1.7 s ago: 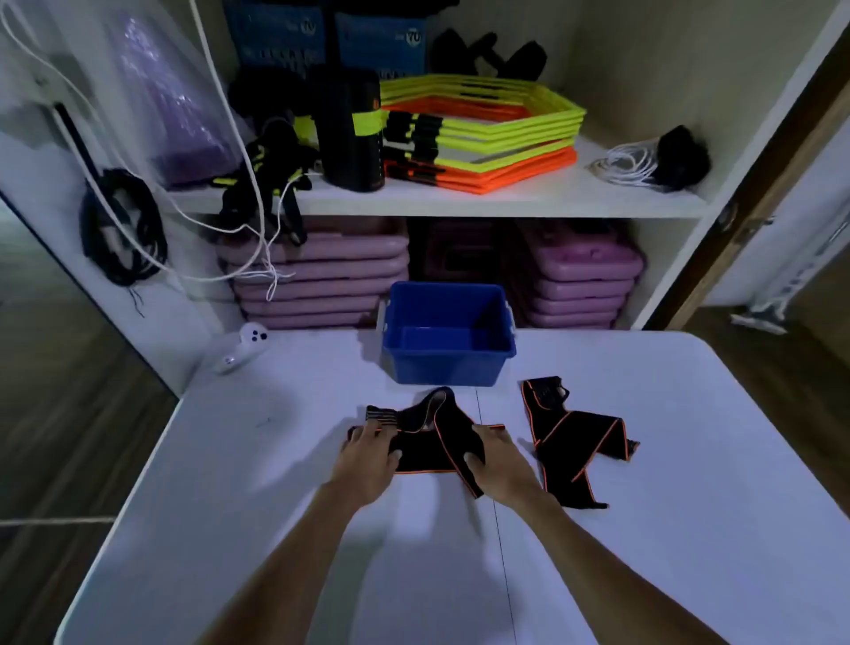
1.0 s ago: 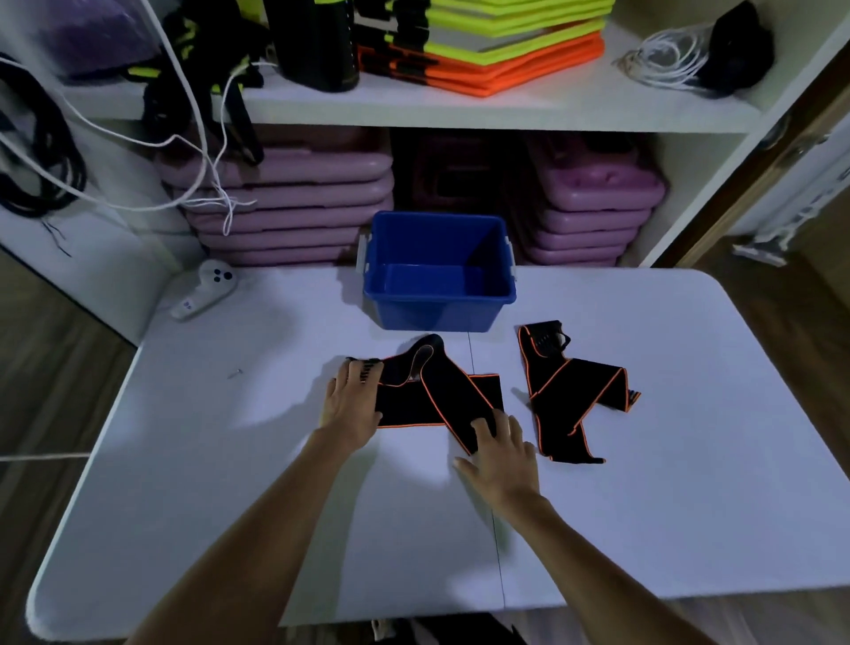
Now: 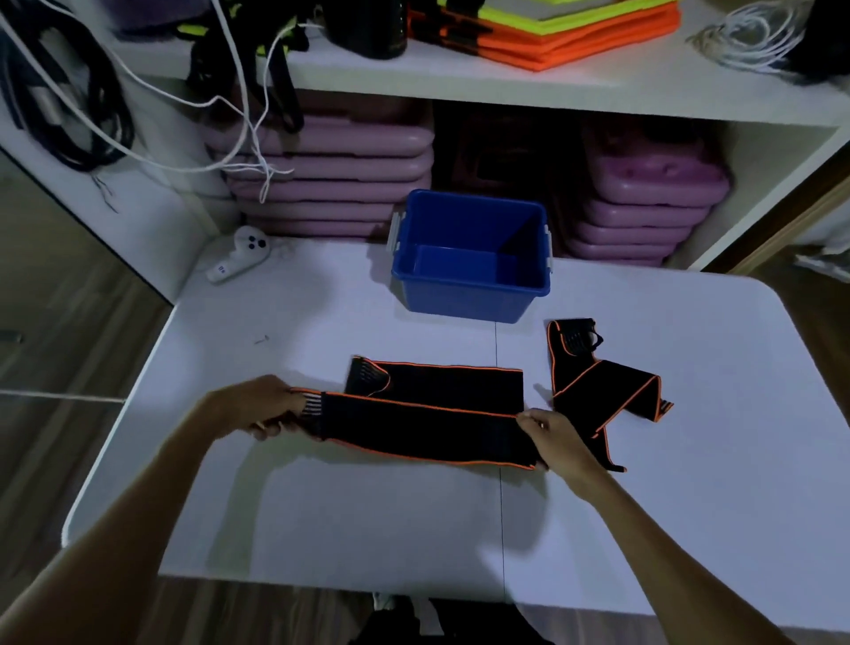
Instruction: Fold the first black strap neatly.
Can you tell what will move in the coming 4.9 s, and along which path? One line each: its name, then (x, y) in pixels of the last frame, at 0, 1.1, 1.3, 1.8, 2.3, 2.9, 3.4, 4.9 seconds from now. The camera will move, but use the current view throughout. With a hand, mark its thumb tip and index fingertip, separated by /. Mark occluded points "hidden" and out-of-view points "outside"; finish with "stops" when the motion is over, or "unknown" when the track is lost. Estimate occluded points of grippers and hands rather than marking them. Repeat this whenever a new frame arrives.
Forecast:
black strap with orange edges: (418, 431) (405, 466) stops
black strap with orange edges: (438, 384) (414, 390) (416, 389) (424, 392) (428, 392) (404, 400) (403, 402) (381, 466)
left hand: (298, 409)/(301, 426) (320, 376)/(317, 370) (320, 371)/(326, 384) (351, 374)/(338, 380) (392, 385)/(350, 379) (288, 386)/(280, 374) (288, 388)/(286, 382) (262, 438)/(256, 428)
right hand: (523, 421)/(514, 437) (494, 427)/(490, 377) (492, 427)/(490, 379) (495, 427)/(490, 379) (492, 428)/(489, 380) (480, 438)/(482, 382) (486, 432)/(488, 375) (487, 527)/(481, 480)

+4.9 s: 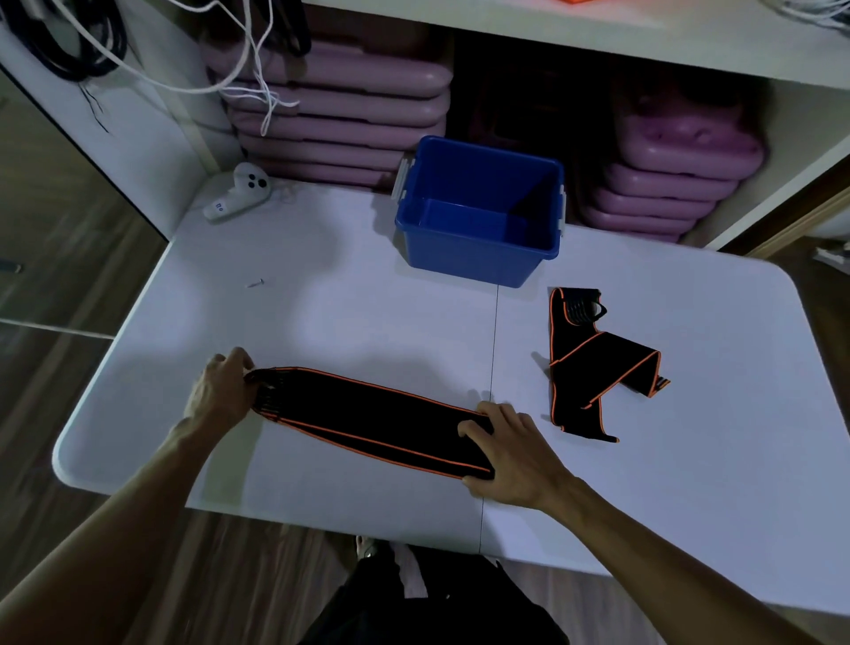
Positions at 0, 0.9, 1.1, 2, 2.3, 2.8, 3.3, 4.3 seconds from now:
black strap with orange edges: (369, 416) (369, 406) (369, 393) (368, 390) (368, 391) (365, 388) (369, 392) (361, 384)
left hand: (252, 380)/(247, 369) (243, 360)/(258, 346) (253, 335)/(265, 326) (275, 319)/(267, 310) (268, 322)/(269, 317) (423, 433)/(412, 418) (462, 478)/(435, 458) (411, 445)/(405, 441)
right hand: (469, 482)/(468, 439) (463, 484)/(453, 431) (458, 481)/(450, 427) (471, 473)/(448, 433) (472, 469)/(441, 445) (468, 466)/(441, 447) (473, 452)/(451, 434) (425, 416)/(421, 415)

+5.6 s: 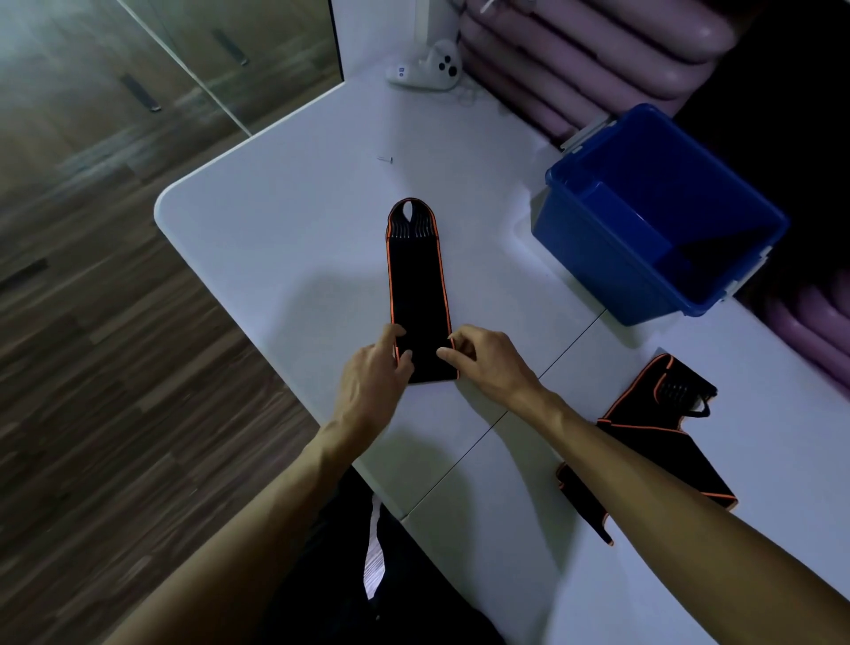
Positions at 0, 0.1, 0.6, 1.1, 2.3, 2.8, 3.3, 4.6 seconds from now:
black strap with orange edges: (420, 293) (420, 292) (440, 308) (444, 305) (437, 296) (445, 296) (452, 292) (455, 280)
left hand: (409, 351)/(403, 333) (409, 351)/(404, 335) (427, 395)/(410, 359) (423, 336)/(443, 317) (414, 371)/(413, 348) (419, 319)/(404, 315) (424, 327)/(457, 306) (434, 279)/(441, 274)
right hand: (439, 349)/(451, 350) (439, 348)/(446, 333) (444, 371)/(443, 353) (438, 403)/(438, 362) (450, 369)/(447, 347) (457, 325)/(456, 324) (449, 368)/(460, 331) (468, 294)/(472, 283)

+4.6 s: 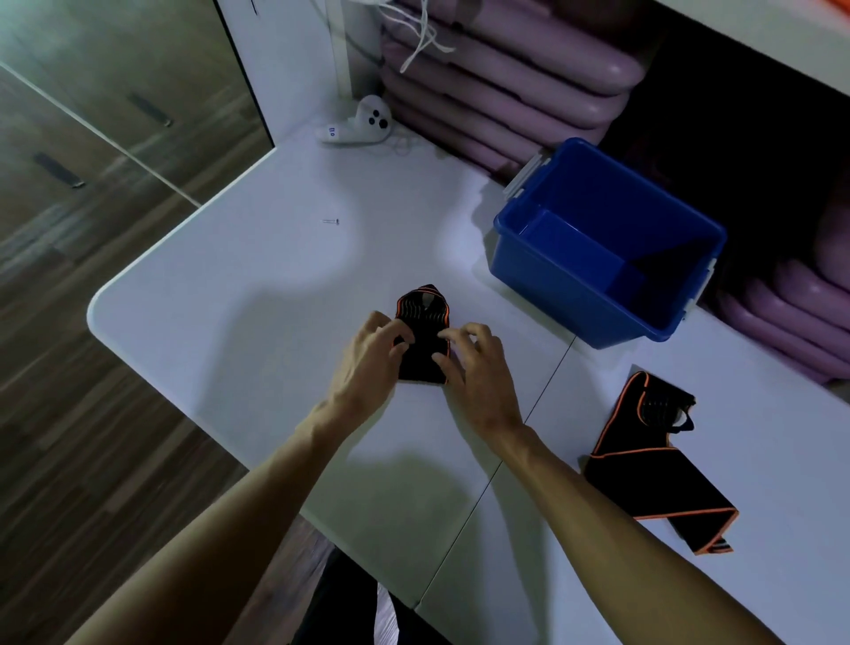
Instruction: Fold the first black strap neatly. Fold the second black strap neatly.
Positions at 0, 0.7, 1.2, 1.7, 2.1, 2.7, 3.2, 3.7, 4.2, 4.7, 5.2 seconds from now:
black strap with orange edges: (424, 338) (419, 331) (458, 322) (491, 290) stops
black strap with orange edges: (653, 483) (653, 483) (653, 483) (653, 483) (653, 483) (653, 483) (641, 478) (527, 432) (539, 468) (538, 530) (538, 530)
black strap with orange edges: (628, 434) (628, 434) (628, 434) (628, 434) (628, 434) (628, 434) (650, 441) (586, 422) (589, 459) (589, 459) (559, 448)
left hand: (403, 344)/(408, 337) (391, 333)/(395, 330) (428, 328)/(444, 304) (461, 290)/(486, 264) (476, 353)/(489, 321) (610, 511)/(613, 472) (541, 508)/(555, 514) (423, 404)/(443, 389) (461, 387)/(461, 374) (442, 425)/(446, 412) (437, 368)/(424, 371)
right hand: (440, 353)/(441, 339) (429, 335)/(433, 326) (460, 345)/(483, 301) (491, 321)/(498, 299) (526, 389)/(544, 369) (699, 569)/(760, 543) (675, 542)/(688, 518) (584, 535)/(595, 506) (651, 554)/(651, 528) (647, 524)/(683, 489) (604, 443)/(597, 420)

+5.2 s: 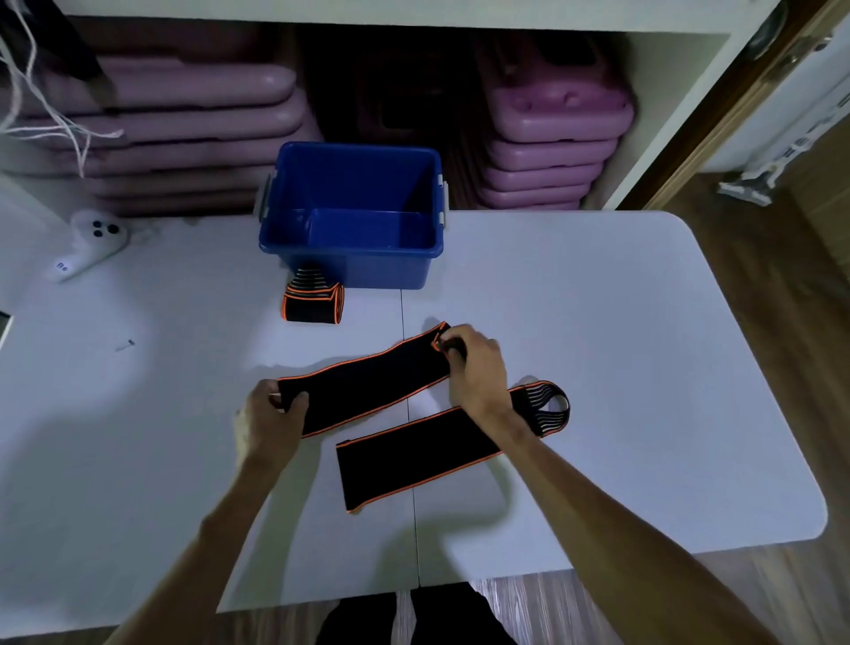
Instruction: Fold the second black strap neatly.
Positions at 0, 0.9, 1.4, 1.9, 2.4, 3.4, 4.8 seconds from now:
black strap with orange edges: (365, 384) (425, 408) (444, 444) (439, 451) (426, 462) (439, 437) (488, 402)
left hand: (301, 394)/(291, 404) (328, 429)/(320, 433) (356, 452)/(353, 450) (340, 472)/(341, 463) (321, 497)/(342, 476) (376, 476)/(364, 486) (411, 464)/(417, 449)
right hand: (460, 351)/(443, 339) (554, 368)/(554, 389) (554, 389)/(552, 395) (557, 378)/(563, 377) (542, 378)/(550, 372) (512, 357)/(502, 341) (483, 381)/(491, 340)

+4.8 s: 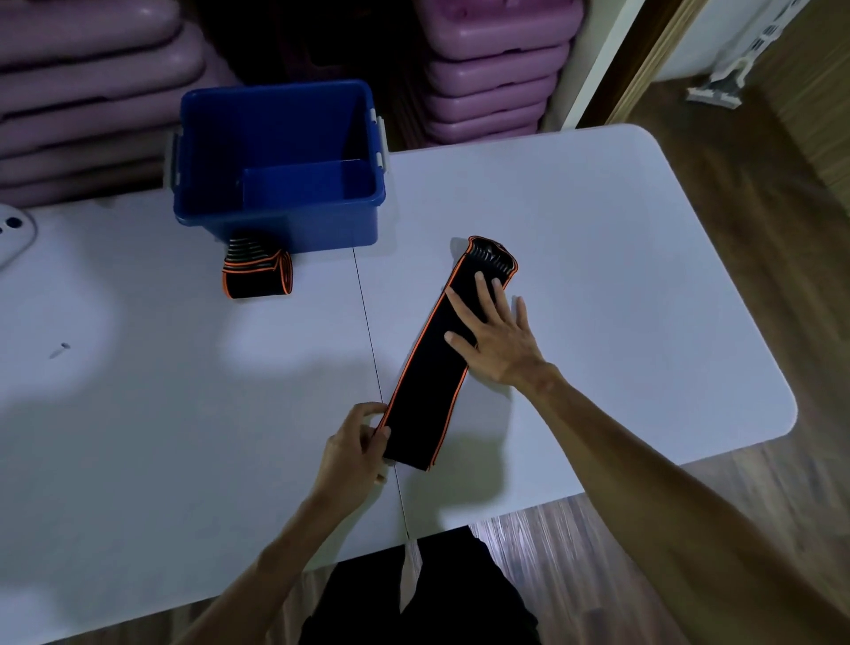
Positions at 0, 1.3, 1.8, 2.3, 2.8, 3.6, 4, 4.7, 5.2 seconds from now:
left hand: (385, 427)/(389, 411) (386, 441)/(399, 420) (400, 459)/(410, 419) (395, 452)/(408, 434) (411, 415)/(418, 411) (461, 367)/(462, 331) (445, 345)/(453, 308) (397, 430)/(406, 406) (415, 408)/(395, 405)
right hand: (450, 332)/(454, 288) (423, 456)/(433, 417) (432, 450)/(435, 418) (424, 460)/(429, 452) (442, 424)/(438, 419) (436, 450)/(430, 427) (432, 449)/(430, 427) (425, 448)/(435, 412) (449, 471)/(435, 429)

